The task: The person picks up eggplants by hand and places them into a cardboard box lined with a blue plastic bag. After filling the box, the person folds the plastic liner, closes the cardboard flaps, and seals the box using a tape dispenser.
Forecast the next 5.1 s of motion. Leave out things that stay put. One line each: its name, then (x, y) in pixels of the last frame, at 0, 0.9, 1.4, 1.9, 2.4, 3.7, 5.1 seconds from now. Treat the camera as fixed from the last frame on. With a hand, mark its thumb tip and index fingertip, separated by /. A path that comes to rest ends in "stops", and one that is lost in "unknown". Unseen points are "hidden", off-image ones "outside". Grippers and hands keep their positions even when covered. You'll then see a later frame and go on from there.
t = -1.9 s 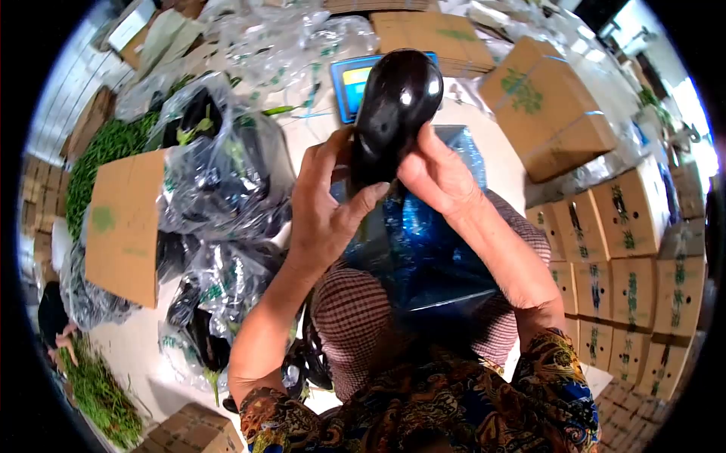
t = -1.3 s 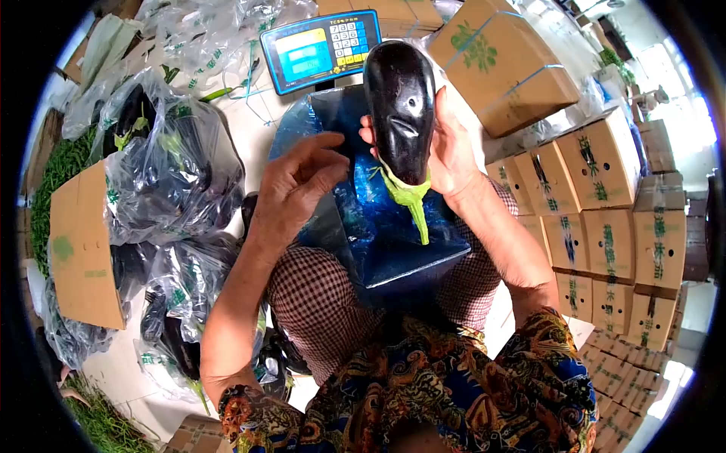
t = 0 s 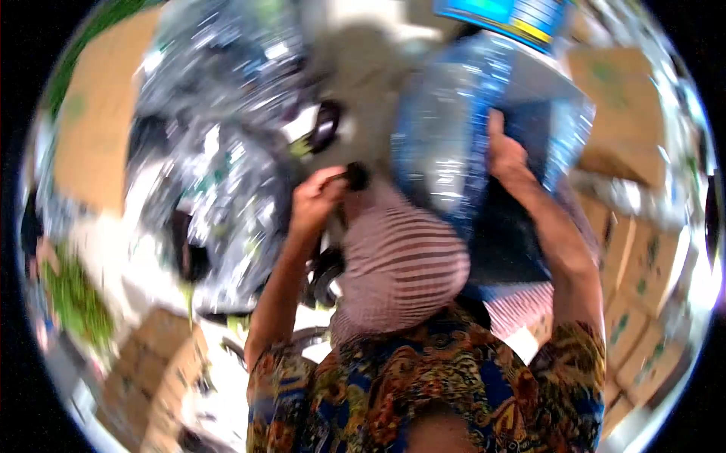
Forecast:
dark purple eggplant: hidden (176, 255) (218, 199) (533, 187) (504, 153) (308, 169) hidden
clear plastic bag of eggplants: (216, 215) (216, 215) (216, 215) (216, 215) (216, 215) (210, 223) (242, 228)
left hand: (341, 182)/(343, 173) (173, 280)/(187, 263) (223, 278)/(205, 218) (502, 215)/(537, 156) (560, 103)/(498, 37) (220, 233)/(217, 230) (292, 313)/(289, 313)
right hand: (487, 125)/(517, 123) (486, 171)/(484, 153) (501, 172)/(493, 150) (532, 236)/(540, 153) (489, 198)/(510, 121) (380, 186)/(363, 172) (330, 202)/(313, 197)

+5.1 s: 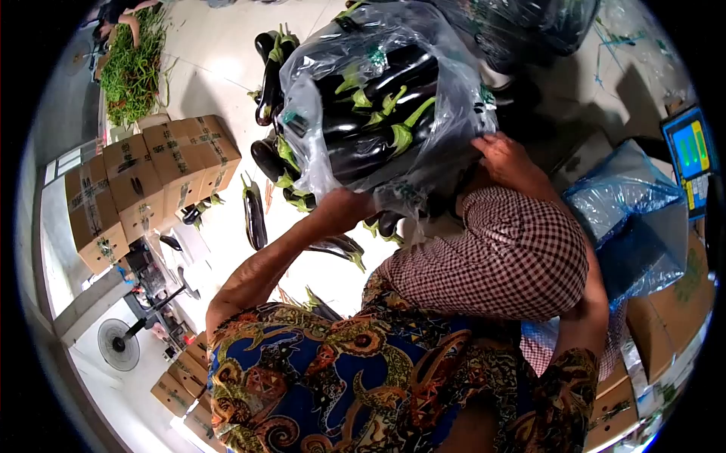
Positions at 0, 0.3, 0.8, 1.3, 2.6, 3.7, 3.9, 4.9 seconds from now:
large scarred eggplant: (365, 153) (365, 153) (357, 123) (531, 77) (563, 122) (646, 357) (636, 313) (615, 263)
clear plastic bag of eggplants: (383, 108) (380, 104) (391, 101) (390, 128) stops
left hand: (369, 215)/(364, 212) (368, 169)/(358, 148) (385, 144)/(349, 97) (458, 41)/outside outside (687, 332)/(696, 299) (681, 280)/(696, 254) (636, 222)/(635, 220)
right hand: (483, 159)/(474, 143) (495, 173)/(487, 156) (496, 145)/(493, 107) (569, 194)/(503, 72) (591, 219)/(513, 90) (636, 357)/(647, 307) (634, 323)/(631, 288) (583, 232)/(577, 230)

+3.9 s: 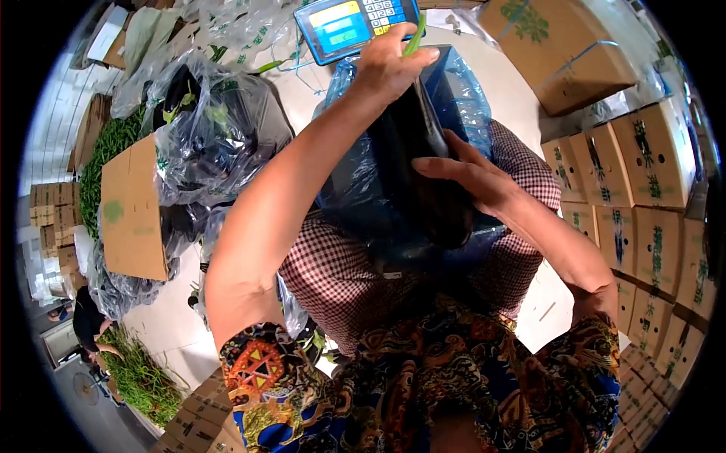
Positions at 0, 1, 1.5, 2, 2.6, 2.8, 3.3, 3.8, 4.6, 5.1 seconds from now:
large scarred eggplant: (417, 153) (412, 154) (493, 104) (626, 323) (544, 362) (543, 358) (544, 355) (544, 355) hidden hidden
bundle of blue plastic bags: hidden hidden hidden (536, 334) (536, 334) (536, 334) (536, 334) (521, 314) hidden hidden
left hand: (430, 56)/(410, 29) (416, 101)/(419, 100) (565, 41)/(581, 19) (573, 318)/(589, 320) (540, 311)/(546, 305) (530, 307)/(536, 301) (537, 304)/(541, 298) (535, 305)/(538, 298) (277, 289)/(278, 278) (274, 315)/(264, 307)
right hand: (420, 161)/(437, 138) (392, 178)/(395, 180) (500, 166)/(552, 117) (619, 289)/(615, 273) (519, 346)/(514, 354) (518, 342)/(516, 355) (509, 347)/(527, 343) (480, 316)/(483, 310) (553, 252)/(556, 246) (570, 195)/(565, 183)

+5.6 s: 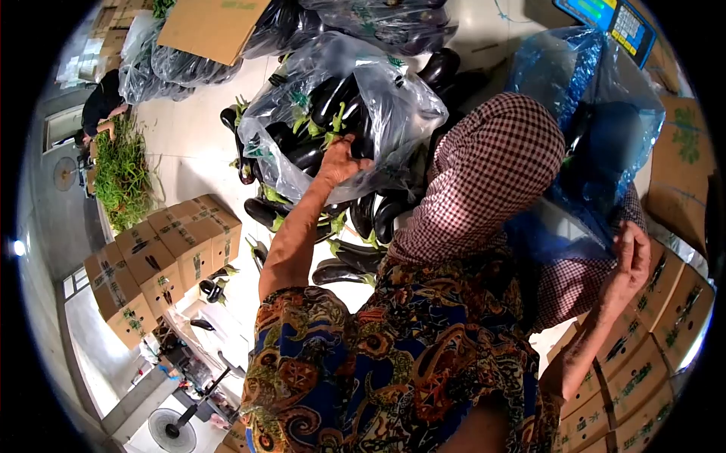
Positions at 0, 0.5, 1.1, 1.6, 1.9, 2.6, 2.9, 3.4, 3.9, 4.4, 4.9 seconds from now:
curved glossy eggplant: (306, 152) (296, 133) outside (657, 193) (644, 187) (604, 144) (565, 143) (529, 152) (573, 141) stops
thick glossy eggplant: hidden hidden hidden hidden hidden hidden hidden hidden hidden (335, 161) (302, 99)
left hand: (364, 164)/(349, 136) (308, 158)/(310, 141) (469, 69)/(439, 2) (625, 108)/(662, 122) (638, 109)/(673, 126) (641, 119)/(642, 89) (587, 123)/(591, 101) (564, 125)/(566, 102) (420, 1)/(417, 3) (323, 162)/(318, 132) (230, 90)/(252, 58)
right hand: (631, 235)/(630, 225) (614, 219)/(610, 208) (624, 184)/(620, 172) (697, 186)/(665, 157) (664, 182)/(644, 163) (600, 197)/(597, 171) (571, 207)/(561, 203) (558, 220)/(550, 211) (578, 225)/(576, 207) (584, 219)/(583, 200) (594, 185)/(586, 162)

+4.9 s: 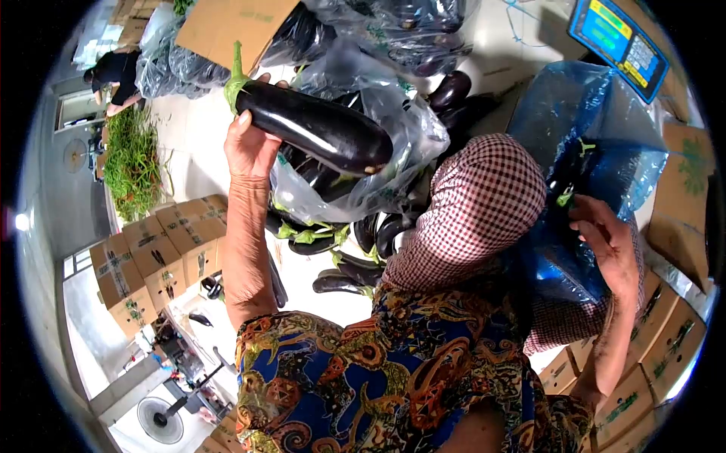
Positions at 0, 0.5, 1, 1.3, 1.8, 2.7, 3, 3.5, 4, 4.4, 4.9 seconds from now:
thick glossy eggplant: (312, 125) (618, 97) (640, 158) (643, 175) (617, 190) (584, 193) (584, 192) (579, 172) (565, 176) (547, 175) (533, 174)
left hand: (245, 113)/(267, 79) outside (625, 28)/(590, 32) (625, 44)/(596, 53) (634, 122)/(613, 89) (608, 168)/(609, 152) (613, 177)/(604, 154) (606, 159)/(604, 134) (596, 155)/(591, 130) (574, 151)/(571, 135) (560, 145)/(558, 139)
right hand: (583, 224)/(579, 201) (648, 195)/(592, 120) (654, 182)/(607, 147) (659, 192)/(619, 161) (577, 231)/(622, 183) (556, 230)/(587, 203) (561, 233)/(594, 202) (592, 192)/(583, 179) (553, 167)/(548, 161) (567, 177)/(569, 174) (549, 172)/(558, 160)

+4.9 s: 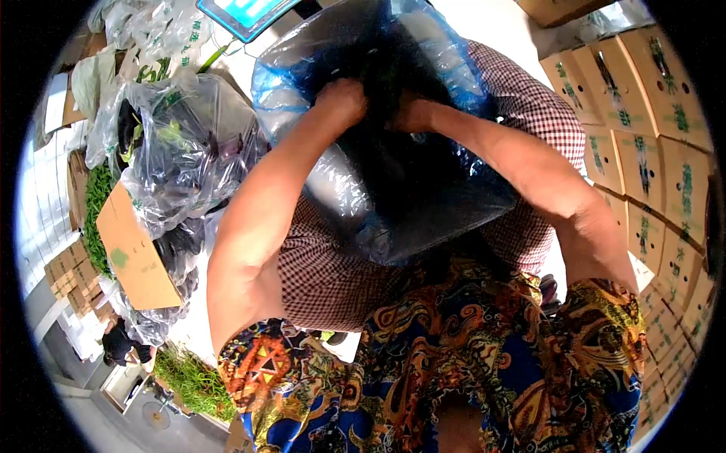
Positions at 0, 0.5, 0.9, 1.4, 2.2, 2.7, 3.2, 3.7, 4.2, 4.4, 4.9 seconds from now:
thick glossy eggplant: (369, 147) (373, 138) (377, 128) (377, 128) (377, 128) hidden hidden hidden hidden hidden hidden
long black eggplant: hidden hidden (247, 264) (248, 260) (208, 327) (228, 253) (377, 120) (571, 172) (578, 276) (557, 299) (543, 302)
left hand: (359, 98)/(358, 93) (227, 123)/(228, 100) (279, 290)/(277, 286) (273, 265)/(260, 268) (228, 362)/(248, 335) (300, 306)/(302, 273) (435, 192)/(417, 172) (458, 214)/(455, 174) (436, 175)/(432, 150) (455, 177)/(446, 151) (382, 154)/(380, 133)
right hand: (383, 124)/(382, 101) (387, 136)/(389, 99) (394, 179)/(386, 159) (399, 182)/(392, 163) (371, 190)/(359, 169) (297, 223)/(295, 149) (368, 87)/(365, 101) (590, 180)/(565, 139) (574, 273)/(583, 270) (552, 295)/(562, 299) (531, 303)/(534, 312)

